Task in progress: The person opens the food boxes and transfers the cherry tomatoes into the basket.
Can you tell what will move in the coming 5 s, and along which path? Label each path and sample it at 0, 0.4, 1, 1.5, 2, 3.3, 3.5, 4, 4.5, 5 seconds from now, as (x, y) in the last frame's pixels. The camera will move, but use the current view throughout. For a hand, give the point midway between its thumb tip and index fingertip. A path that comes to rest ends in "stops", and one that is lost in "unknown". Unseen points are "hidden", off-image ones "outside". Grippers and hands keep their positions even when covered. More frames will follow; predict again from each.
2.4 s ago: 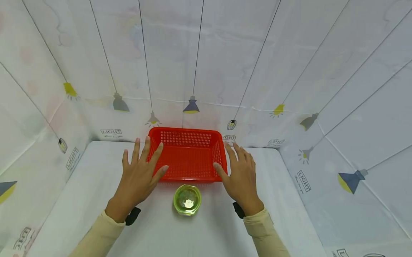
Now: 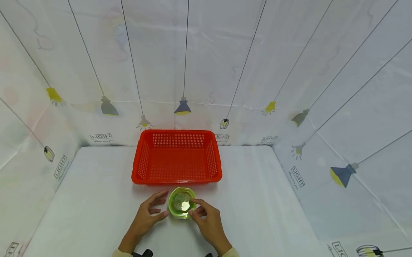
green plastic lid: (182, 202) (182, 202) (182, 201) (187, 202) (208, 204) (214, 207) (214, 207) (213, 205) (213, 202) (213, 202)
right hand: (195, 204) (193, 208) (192, 211) (198, 212) (218, 215) (228, 216) (228, 216) (226, 213) (201, 202) (188, 202)

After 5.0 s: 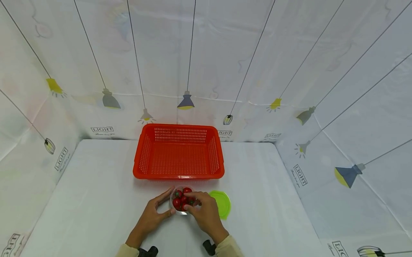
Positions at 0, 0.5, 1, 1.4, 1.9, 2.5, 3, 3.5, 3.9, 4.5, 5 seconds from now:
red cherry tomato: (187, 191) (187, 191) (187, 191) (187, 191) (187, 191) (187, 191) (186, 191) (183, 173) (179, 161) (170, 155) (168, 156)
right hand: (190, 198) (187, 200) (187, 202) (191, 200) (195, 197) (195, 195) (191, 189) (190, 170) (186, 157) (177, 151) (175, 152)

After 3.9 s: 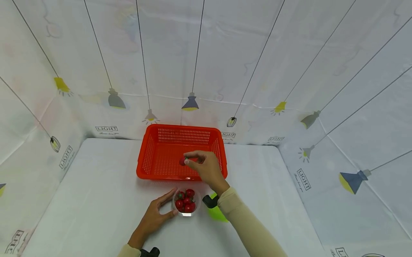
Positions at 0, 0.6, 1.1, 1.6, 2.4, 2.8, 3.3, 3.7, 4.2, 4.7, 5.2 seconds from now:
red cherry tomato: (183, 162) (174, 155) (172, 157) (170, 158) (168, 159) (170, 159) (175, 162) (178, 162) (180, 163) (188, 156) (188, 156)
right hand: (190, 158) (181, 152) (179, 153) (176, 153) (174, 153) (176, 155) (180, 158) (183, 160) (185, 160) (187, 155) (185, 146)

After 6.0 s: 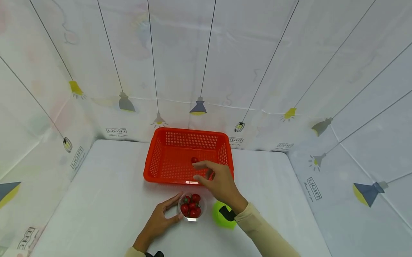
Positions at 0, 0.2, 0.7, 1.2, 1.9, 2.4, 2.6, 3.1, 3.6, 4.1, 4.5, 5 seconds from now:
red cherry tomato: (196, 198) (196, 198) (196, 198) (196, 198) (196, 198) (196, 198) (196, 198) (194, 197) (193, 197) (192, 198) (193, 199) (199, 184)
right hand: (199, 172) (201, 183) (201, 195) (198, 199) (200, 198) (200, 198) (200, 197) (200, 197) (198, 198) (197, 198) (197, 198) (205, 185)

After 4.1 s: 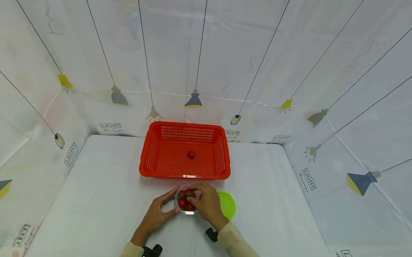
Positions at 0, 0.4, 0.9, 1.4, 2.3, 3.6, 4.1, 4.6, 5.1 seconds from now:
red cherry tomato: (189, 192) (190, 193) (195, 179) (204, 159) (196, 145) (189, 142) (187, 147) (184, 151) (184, 153)
right hand: (193, 192) (193, 192) (201, 179) (210, 159) (204, 145) (195, 143) (194, 147) (192, 151) (191, 153)

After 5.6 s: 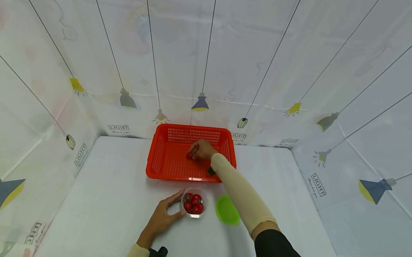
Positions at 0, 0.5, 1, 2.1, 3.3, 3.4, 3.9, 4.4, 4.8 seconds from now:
right hand: (197, 155) (199, 151) (199, 141) (202, 166) (202, 193) (201, 194) (198, 196) (196, 197) (196, 199)

